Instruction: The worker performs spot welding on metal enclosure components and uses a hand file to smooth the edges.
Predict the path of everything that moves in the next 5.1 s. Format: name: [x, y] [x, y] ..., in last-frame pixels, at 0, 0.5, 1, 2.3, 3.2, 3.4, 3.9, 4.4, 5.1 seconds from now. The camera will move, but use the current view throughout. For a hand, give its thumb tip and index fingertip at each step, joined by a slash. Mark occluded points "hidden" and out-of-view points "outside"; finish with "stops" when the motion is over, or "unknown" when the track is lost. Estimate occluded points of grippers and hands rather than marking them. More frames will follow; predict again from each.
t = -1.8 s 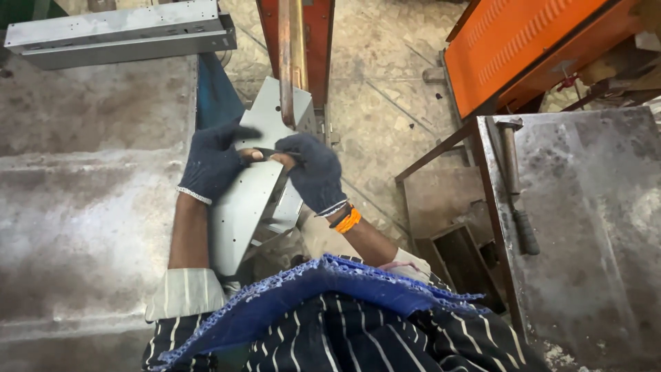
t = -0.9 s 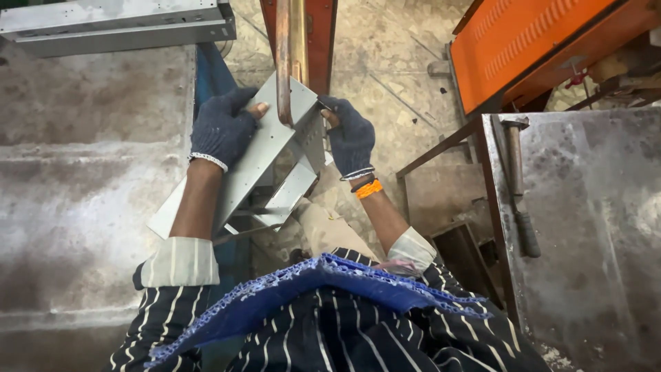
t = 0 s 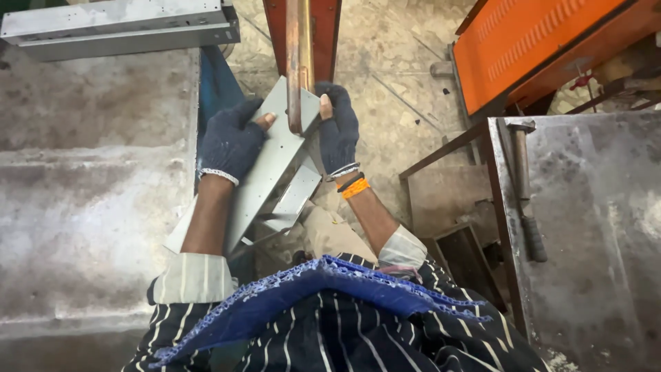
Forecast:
grey sheet-metal enclosure frame: [264, 170] [264, 173] [261, 172] [263, 182] [261, 177] [260, 178] [266, 177] [267, 171] [231, 155]
left hand: [271, 116]/[261, 102] [273, 115]/[260, 102] [270, 111]/[265, 102] [265, 129]/[257, 117] [269, 122]/[260, 108] [270, 123]/[260, 110] [270, 125]/[261, 112] [273, 111]/[263, 97] [266, 101]/[252, 93]
right hand: [326, 96]/[319, 89] [307, 140]/[318, 89] [296, 128]/[320, 89] [314, 116]/[311, 104] [294, 138]/[320, 101] [294, 139]/[319, 102] [300, 141]/[321, 104] [300, 129]/[321, 88] [293, 162]/[318, 109]

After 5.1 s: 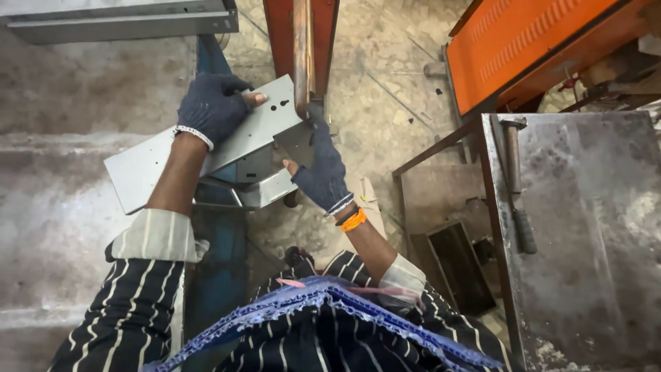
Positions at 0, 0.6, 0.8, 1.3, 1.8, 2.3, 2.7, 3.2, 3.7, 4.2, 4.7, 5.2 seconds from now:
grey sheet-metal enclosure frame: [227, 153] [230, 155] [234, 155] [257, 168] [261, 177] [255, 173] [250, 184] [295, 217] [351, 224] [541, 287] [660, 235] outside
small flat metal strip: hidden hidden hidden hidden [310, 114] [318, 108] [345, 105] [340, 160] [432, 185] [471, 113] [513, 123] [561, 131]
left hand: [264, 99]/[249, 91] [264, 104]/[247, 98] [263, 104]/[248, 103] [263, 114]/[249, 118] [261, 122]/[245, 129] [257, 120]/[246, 130] [252, 124]/[248, 141] [335, 164]/[329, 157] [424, 195]/[412, 198] [472, 130]/[465, 136] [510, 128]/[509, 137] [560, 140]/[558, 147]
right hand: [289, 161]/[316, 108] [295, 163]/[317, 109] [298, 165]/[316, 113] [307, 150]/[317, 98] [313, 121]/[310, 108] [334, 122]/[332, 119] [362, 120]/[360, 118] [349, 160]/[350, 154] [408, 266]/[412, 257] [512, 242]/[539, 255] [628, 159]/[657, 175] outside

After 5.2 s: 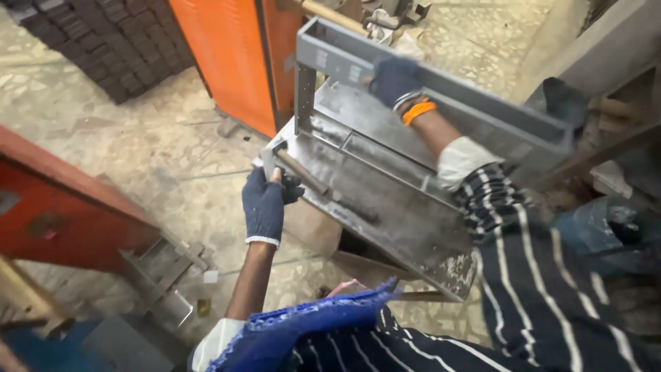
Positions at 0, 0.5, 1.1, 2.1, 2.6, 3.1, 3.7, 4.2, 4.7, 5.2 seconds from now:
grey sheet-metal enclosure frame: [418, 129] [445, 88] outside stops
small flat metal strip: [268, 163] [286, 149] [259, 164] [234, 210] [185, 273] [108, 342] outside outside outside outside
flat hand file with black handle: [330, 196] [330, 196] [289, 171] [310, 167] [254, 183] outside outside outside outside outside
left hand: [274, 170]/[282, 171] [296, 156]/[299, 160] [271, 169]/[269, 167] [243, 206]/[245, 209] [202, 264]/[212, 267] outside outside outside outside outside
right hand: [359, 82]/[384, 76] [369, 83]/[373, 59] [304, 184]/[306, 161] [330, 184]/[339, 172] [285, 208]/[290, 201] [141, 351]/[126, 327] [102, 363]/[97, 336] [105, 348]/[106, 311] [120, 293]/[115, 273] [105, 310]/[112, 298]

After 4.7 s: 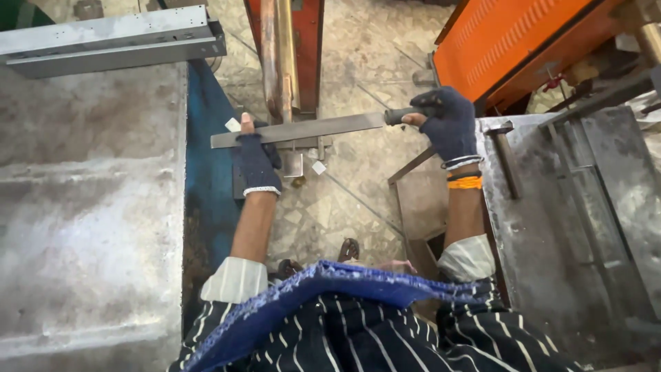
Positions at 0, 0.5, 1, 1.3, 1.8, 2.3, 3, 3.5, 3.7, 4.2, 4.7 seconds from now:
small flat metal strip: [233, 126] [210, 123] [202, 120] [159, 116] [168, 126] [179, 122] [165, 142] [160, 131] [171, 112] [168, 112] [134, 111]
flat hand file with black handle: [320, 127] [306, 132] [296, 139] [265, 136] [270, 132] [279, 131] [263, 137] [267, 129] [287, 115] [281, 120] [252, 124]
left hand: [243, 119]/[257, 139] [221, 120]/[233, 145] [207, 121]/[224, 137] [167, 115]/[191, 122] [178, 123]/[199, 124] [187, 120]/[207, 129] [164, 138]/[188, 142] [163, 129]/[185, 136] [158, 129]/[180, 136] [192, 113]/[213, 124] [175, 127]/[196, 136]
right hand: [401, 119]/[414, 104] [396, 119]/[407, 116] [394, 132]/[403, 132] [349, 134]/[358, 132] [365, 110]/[373, 111] [373, 117]/[383, 120] [347, 115]/[358, 115] [361, 105]/[372, 102] [397, 85]/[407, 81] [398, 97]/[408, 90] [373, 111]/[384, 105]

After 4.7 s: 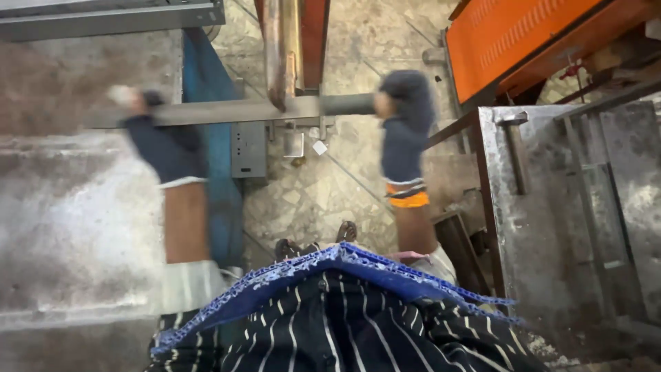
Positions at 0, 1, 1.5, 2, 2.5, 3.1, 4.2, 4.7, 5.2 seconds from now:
small flat metal strip: [120, 95] [135, 94] [125, 90] [94, 104] [244, 121] [364, 146] [145, 73] [228, 112] [347, 141]
flat hand file with black handle: [248, 111] [261, 117] [268, 107] [246, 120] [321, 162] [408, 196] [274, 110] [389, 141] [443, 161]
left hand: [165, 112]/[188, 122] [138, 96]/[170, 109] [117, 94]/[148, 106] [95, 113]/[123, 121] [242, 120]/[252, 131] [358, 151]/[365, 158] [164, 66]/[177, 71] [229, 106]/[255, 117] [356, 146]/[360, 149]
right hand: [379, 97]/[390, 91] [396, 111]/[425, 89] [390, 87]/[420, 68] [369, 107]/[392, 90] [370, 199]/[376, 181] [412, 224]/[422, 212] [308, 134]/[304, 106] [416, 173]/[411, 150] [440, 192]/[451, 180]

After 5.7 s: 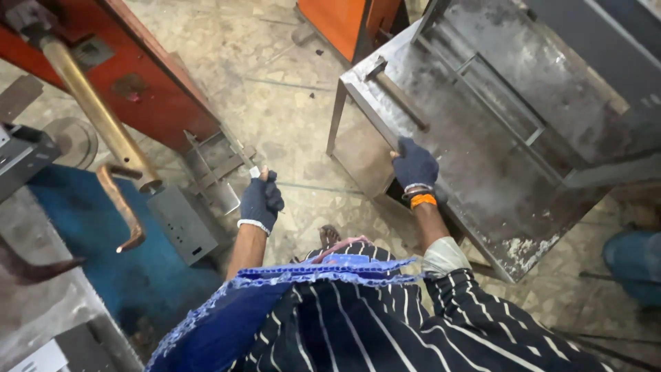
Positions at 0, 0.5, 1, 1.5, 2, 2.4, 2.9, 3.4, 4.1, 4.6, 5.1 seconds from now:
small flat metal strip: [255, 173] [254, 149] [264, 145] [209, 195] [124, 306] hidden hidden hidden [263, 216] [239, 245] [185, 265]
flat hand file with black handle: [387, 134] [392, 112] [397, 115] stops
grey sheet-metal enclosure frame: [57, 353] [57, 353] [57, 353] [57, 353] [57, 353] outside outside [132, 339] [273, 246] [231, 265] [141, 305]
left hand: [263, 169]/[271, 177] [263, 144]/[271, 153] [274, 144]/[283, 149] [215, 190]/[232, 194] [124, 302]/[146, 293] [105, 346]/[105, 353] [141, 301]/[143, 300] [256, 219]/[254, 221] [263, 207]/[281, 216] [245, 239]/[261, 238] [184, 255]/[209, 252]
right hand: [392, 152]/[401, 140] [399, 132]/[407, 127] [361, 128]/[361, 111] [286, 155]/[281, 140] [208, 231]/[204, 224] [176, 281]/[170, 273] [172, 283]/[167, 271] [265, 207]/[255, 203] [288, 199]/[263, 177] [254, 209]/[231, 192] [177, 225]/[173, 182]

